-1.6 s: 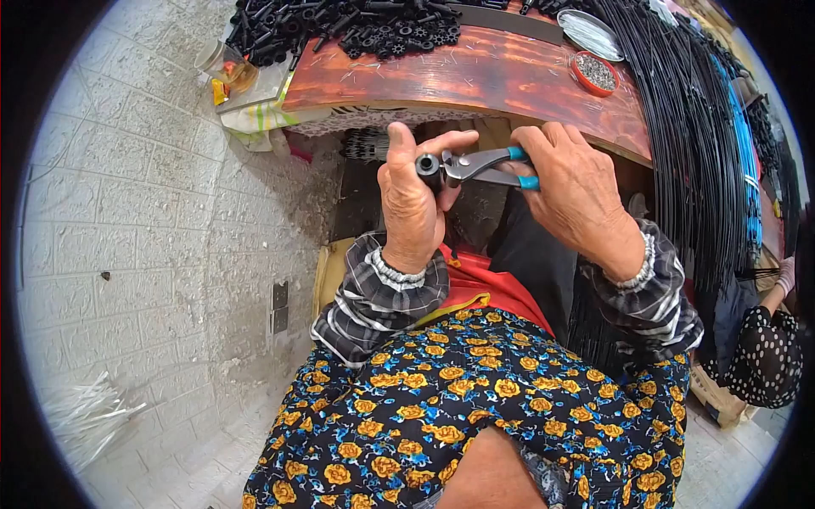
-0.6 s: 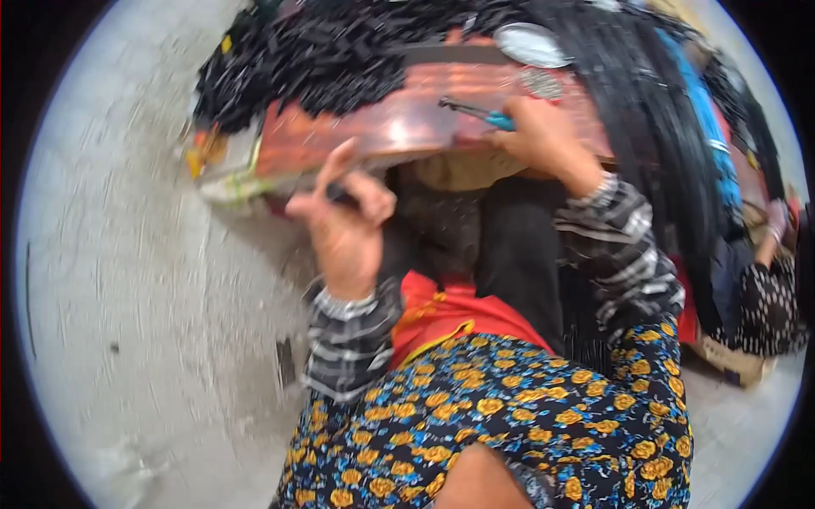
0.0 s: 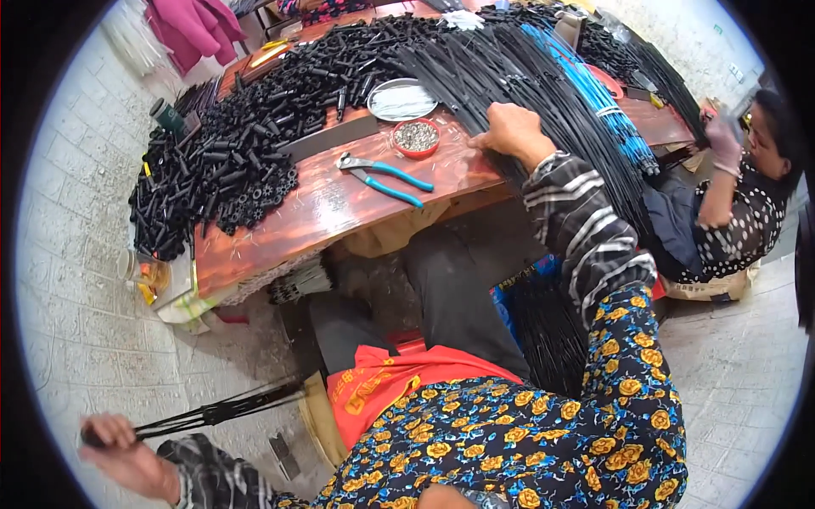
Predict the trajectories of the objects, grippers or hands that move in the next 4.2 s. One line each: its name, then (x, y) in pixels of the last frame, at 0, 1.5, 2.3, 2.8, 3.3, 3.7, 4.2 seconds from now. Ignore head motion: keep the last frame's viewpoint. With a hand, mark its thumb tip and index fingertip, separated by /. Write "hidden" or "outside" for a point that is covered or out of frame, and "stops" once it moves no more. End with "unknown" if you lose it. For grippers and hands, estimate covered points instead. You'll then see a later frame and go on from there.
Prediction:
black umbrella rib assembly with hub: (204, 415) (354, 403) hidden hidden hidden hidden hidden
left hand: (85, 440)/(89, 414) (395, 431)/(392, 432) (401, 428)/(398, 430) (369, 431)/(375, 429) (363, 435)/(367, 432) stops
right hand: (478, 138)/(494, 125) (534, 95)/(543, 89) (533, 91)/(542, 100) (541, 86)/(548, 88) (529, 91)/(537, 95) stops

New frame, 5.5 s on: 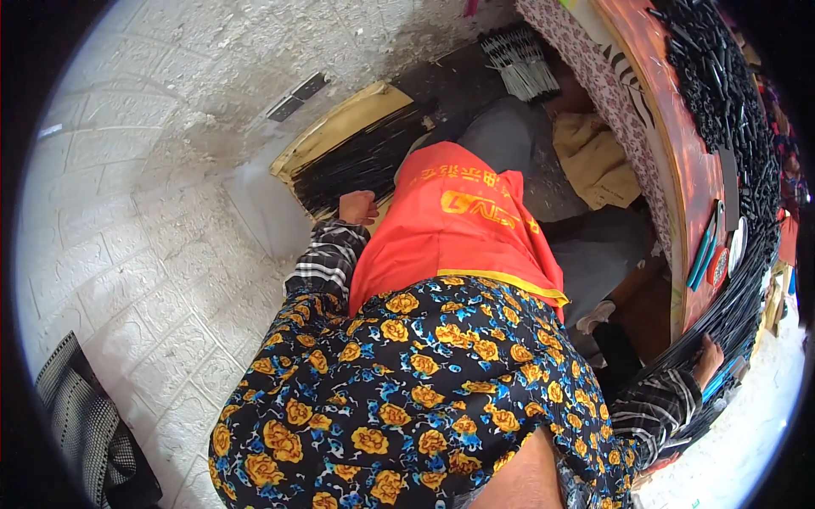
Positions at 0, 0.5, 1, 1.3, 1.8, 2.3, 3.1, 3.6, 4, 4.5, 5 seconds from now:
bunch of black umbrella ribs: hidden hidden hidden (714, 315) (735, 343) (726, 355) (753, 400) (750, 399) (758, 366) (760, 338) (736, 267)
left hand: (370, 192)/(374, 194) (478, 153)/(473, 146) (454, 104)/(450, 99) (418, 91)/(414, 89) (411, 105)/(410, 113) (426, 107)/(421, 112) (480, 68)/(478, 69) (540, 90)/(538, 87) unknown
right hand: (709, 334)/(704, 341) (719, 330)/(711, 340) (712, 314)/(708, 328) (710, 305)/(706, 319) (732, 349)/(727, 357) (727, 355)/(718, 365) (753, 404)/(746, 404) unknown

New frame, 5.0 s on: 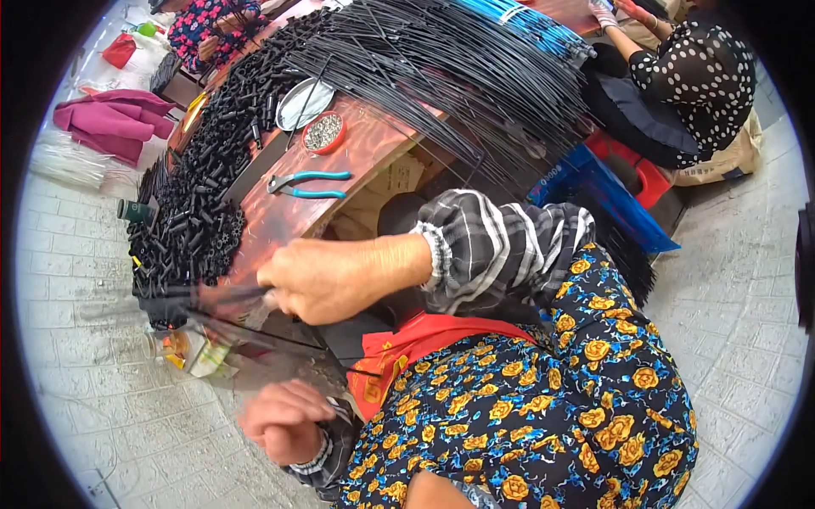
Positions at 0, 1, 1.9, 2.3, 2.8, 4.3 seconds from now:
bunch of black umbrella ribs: (242, 299) (261, 375) (259, 380) (163, 342) (160, 316) (261, 367)
left hand: (270, 429)/(294, 399) (254, 368)/(268, 348) (463, 323)/(477, 308) (404, 305)/(418, 290) (218, 434)/(230, 415) (264, 371)/(269, 350)
right hand: (277, 308)/(285, 298) (327, 382)/(306, 366) (321, 392)/(294, 376) (184, 330)/(210, 313) (184, 324)/(204, 308) (306, 373)/(303, 367)

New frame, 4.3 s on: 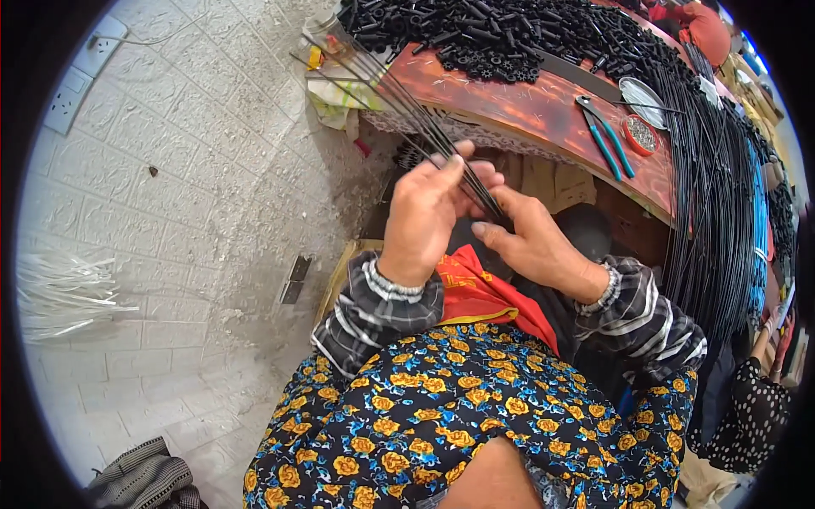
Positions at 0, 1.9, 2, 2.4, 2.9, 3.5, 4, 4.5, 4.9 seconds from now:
bunch of black umbrella ribs: (452, 159) (410, 158) (410, 158) (429, 125) (469, 87) (415, 132) (432, 136) (421, 141) (415, 137)
left hand: (457, 166)/(477, 162) (398, 162)/(420, 151) (399, 161)/(419, 151) (398, 163)/(412, 156) (357, 173)/(383, 159) (402, 121)/(421, 119) (403, 138)/(417, 133) (421, 131)/(443, 126) (425, 119)/(447, 103)
right hand: (479, 213)/(477, 206) (434, 193)/(442, 185) (434, 192)/(441, 184) (451, 153)/(455, 147) (473, 106)/(463, 115) (433, 150)/(432, 142) (462, 137)/(466, 147) (460, 140)/(464, 156) (455, 179)/(462, 169)

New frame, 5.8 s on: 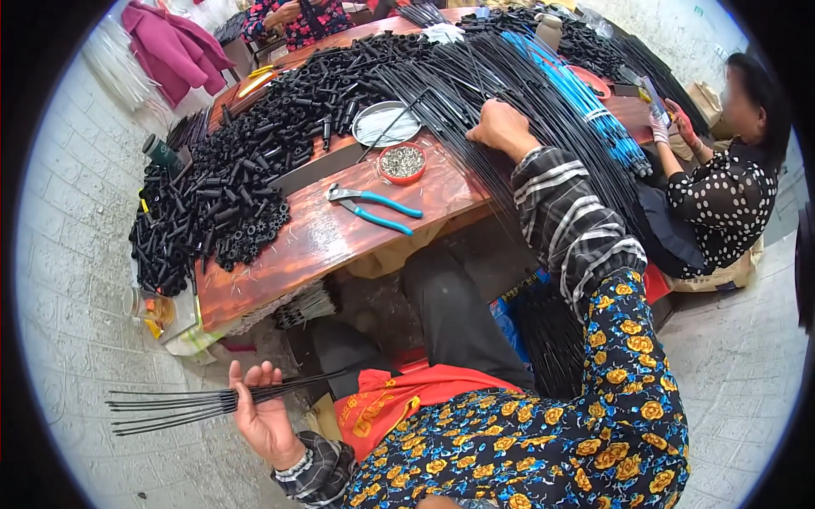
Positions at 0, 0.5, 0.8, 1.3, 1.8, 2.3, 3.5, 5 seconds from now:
bunch of black umbrella ribs: (242, 398) (258, 387) (259, 387) (256, 394) (271, 381) (259, 378) (240, 406) (267, 347)
single black umbrella rib: (395, 122) (395, 122) (395, 122) (395, 122) (395, 122) (395, 122) (368, 142) hidden
left hand: (234, 387)/(233, 361) (250, 377)/(253, 355) (255, 377)/(257, 358) (255, 386)/(255, 367) (261, 375)/(265, 351) (258, 365)/(262, 331) (226, 397)/(217, 368) (245, 335)/(242, 294)
right hand: (475, 130)/(485, 126) (453, 91)/(456, 99) (337, 68)/(338, 77) (302, 63)/(302, 66) (484, 105)/(492, 103) (510, 76)/(511, 84) (383, 129)/(381, 125) (306, 360)/(315, 370)

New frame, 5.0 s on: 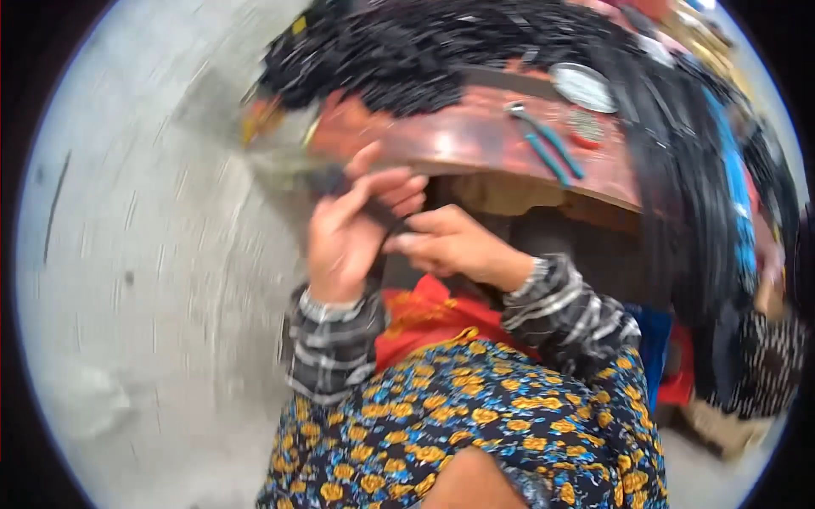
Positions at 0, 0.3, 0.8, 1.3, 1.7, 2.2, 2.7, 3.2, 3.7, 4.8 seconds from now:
bunch of black umbrella ribs: (369, 206) (363, 213) (373, 225) (378, 228) (378, 232) (383, 208) (391, 183) (442, 141) (470, 24) (456, 133)
left hand: (358, 182)/(375, 145) (358, 205)/(366, 180) (362, 209)/(372, 189) (364, 210)/(378, 189) (361, 212)/(378, 190) (380, 196)/(398, 174) (414, 185)/(430, 156) (471, 140)/(484, 108) outside (447, 134)/(456, 124)
right hand: (400, 242)/(400, 257) (408, 256)/(407, 267) (411, 240)/(420, 240) (404, 248)/(417, 251) (408, 239)/(420, 243) (423, 258)/(412, 272) (450, 242)/(431, 228) (457, 261)/(436, 263) (475, 164)/(484, 171) (464, 218)/(465, 212)

